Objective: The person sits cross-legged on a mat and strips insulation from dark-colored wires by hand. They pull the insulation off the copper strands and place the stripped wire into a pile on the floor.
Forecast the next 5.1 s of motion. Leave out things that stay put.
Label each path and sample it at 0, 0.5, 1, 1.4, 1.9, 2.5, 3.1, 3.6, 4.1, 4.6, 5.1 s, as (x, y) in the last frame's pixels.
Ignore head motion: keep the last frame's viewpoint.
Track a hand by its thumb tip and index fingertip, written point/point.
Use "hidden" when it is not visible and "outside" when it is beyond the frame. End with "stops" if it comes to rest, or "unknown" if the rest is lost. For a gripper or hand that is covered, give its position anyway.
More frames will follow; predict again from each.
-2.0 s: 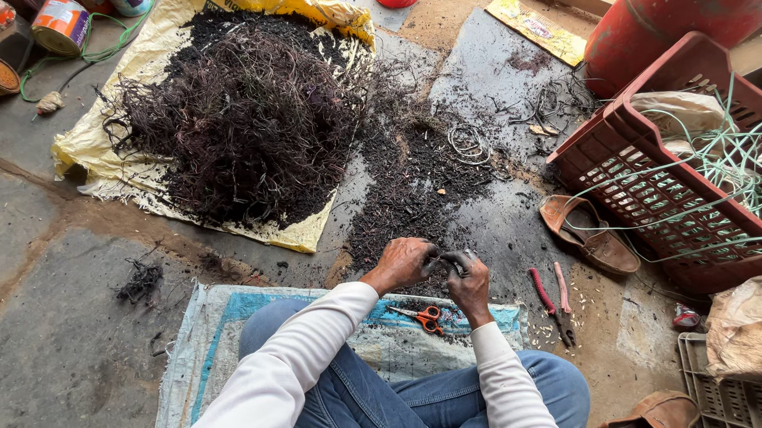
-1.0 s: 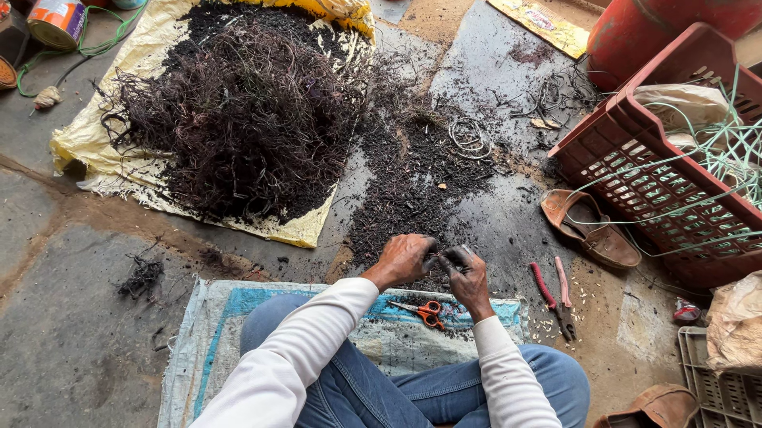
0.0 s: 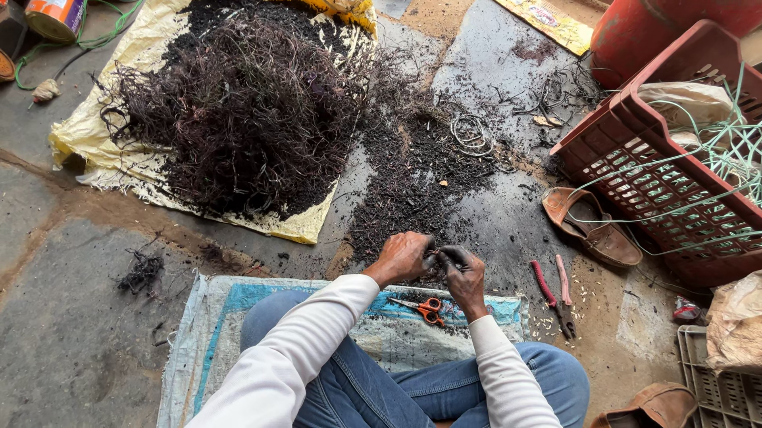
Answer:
left hand: (433, 256)/(427, 253) (431, 249)/(429, 248) (436, 250)/(429, 244) (431, 250)/(434, 248) (431, 251)/(431, 249) (428, 253)/(426, 256) (432, 257)/(430, 255) (434, 257)/(432, 254) (432, 240)/(427, 244) stops

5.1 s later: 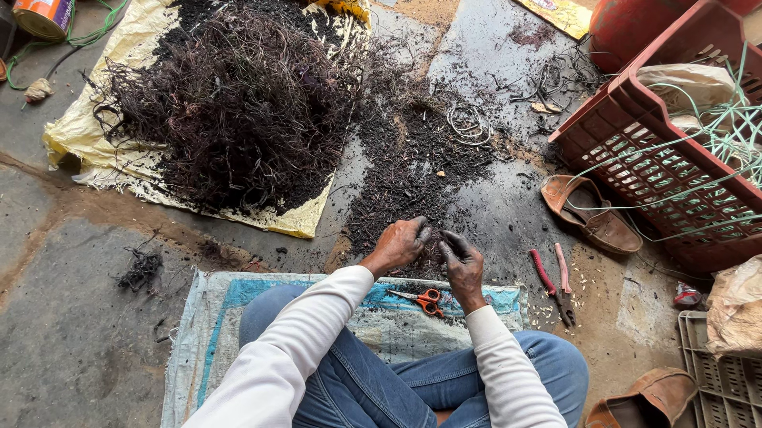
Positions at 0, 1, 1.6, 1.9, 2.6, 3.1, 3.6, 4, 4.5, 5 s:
small tangled copper wire bundle: (435, 243) (435, 246) (435, 247) (434, 241) (431, 239) (433, 248) (428, 246) (399, 212) (403, 224) (407, 236)
left hand: (429, 228)/(422, 234) (435, 241)/(430, 231) (436, 242)/(433, 239) (431, 226)/(426, 218) (407, 244)/(415, 223) (417, 241)/(421, 240) (419, 244)/(419, 241) (390, 212)/(385, 208) (352, 199)/(344, 197) (410, 239)/(408, 228)
right hand: (442, 244)/(443, 232) (441, 249)/(443, 239) (448, 245)/(444, 239) (442, 247)/(441, 234) (458, 250)/(454, 245) (458, 252)/(455, 250) (442, 260)/(441, 251) (472, 253)/(474, 246) (470, 256)/(473, 250) (415, 285)/(444, 242)

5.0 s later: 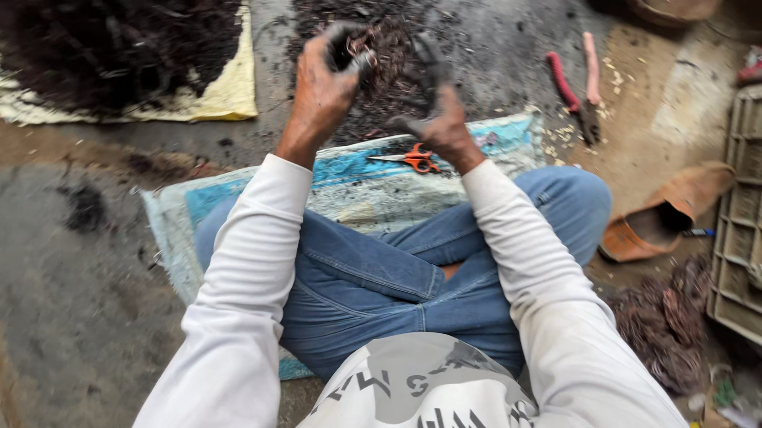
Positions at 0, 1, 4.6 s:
left hand: (370, 54)/(365, 33) (356, 37)/(349, 16) (280, 59)/(260, 40)
right hand: (391, 123)/(426, 43) outside (460, 85)/(452, 54)

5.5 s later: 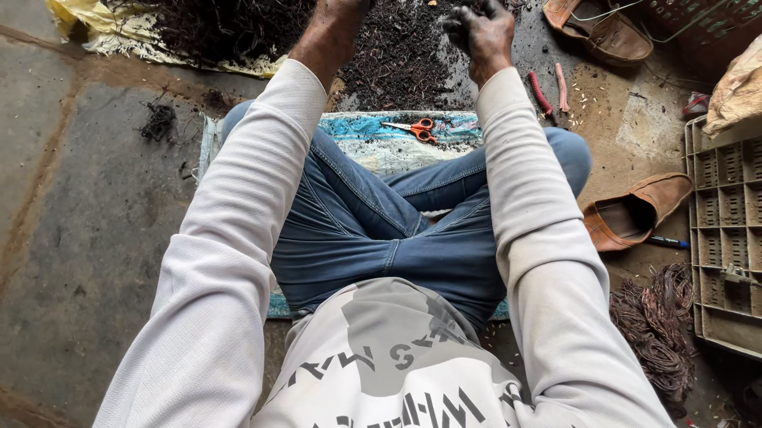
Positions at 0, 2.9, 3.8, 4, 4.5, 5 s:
small clump of dark and reddish wire strands: hidden hidden (399, 2) (397, 6) (393, 18) outside
left hand: (368, 11)/(358, 3) (380, 2)/(377, 17) outside/(403, 4) (389, 12)/(393, 18) outside/(409, 0) outside
right hand: (462, 9)/(465, 2) (410, 20)/(413, 9) (400, 4)/outside outside outside outside

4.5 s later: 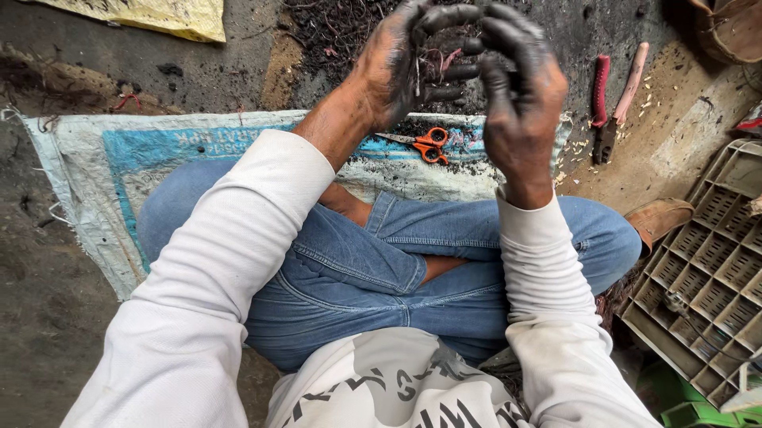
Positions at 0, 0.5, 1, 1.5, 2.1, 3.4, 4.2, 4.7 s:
small clump of dark and reddish wire strands: (438, 57) (450, 50) (459, 44) (461, 49) (463, 46) (467, 36) (458, 32) (463, 28)
left hand: outside/(475, 10) outside/(480, 10) (477, 78)/(485, 38) (471, 63)/(481, 46) (475, 64)/(475, 49) (465, 50)/(465, 37) (471, 48)/(465, 35) (474, 39)/(476, 39)
right hand: (487, 56)/(489, 25) (480, 57)/(489, 38) (493, 49)/(495, 45) (494, 50)/(512, 28) (477, 62)/(490, 49) (484, 54)/(488, 46) (522, 37)/(529, 28) (485, 49)/(493, 33)

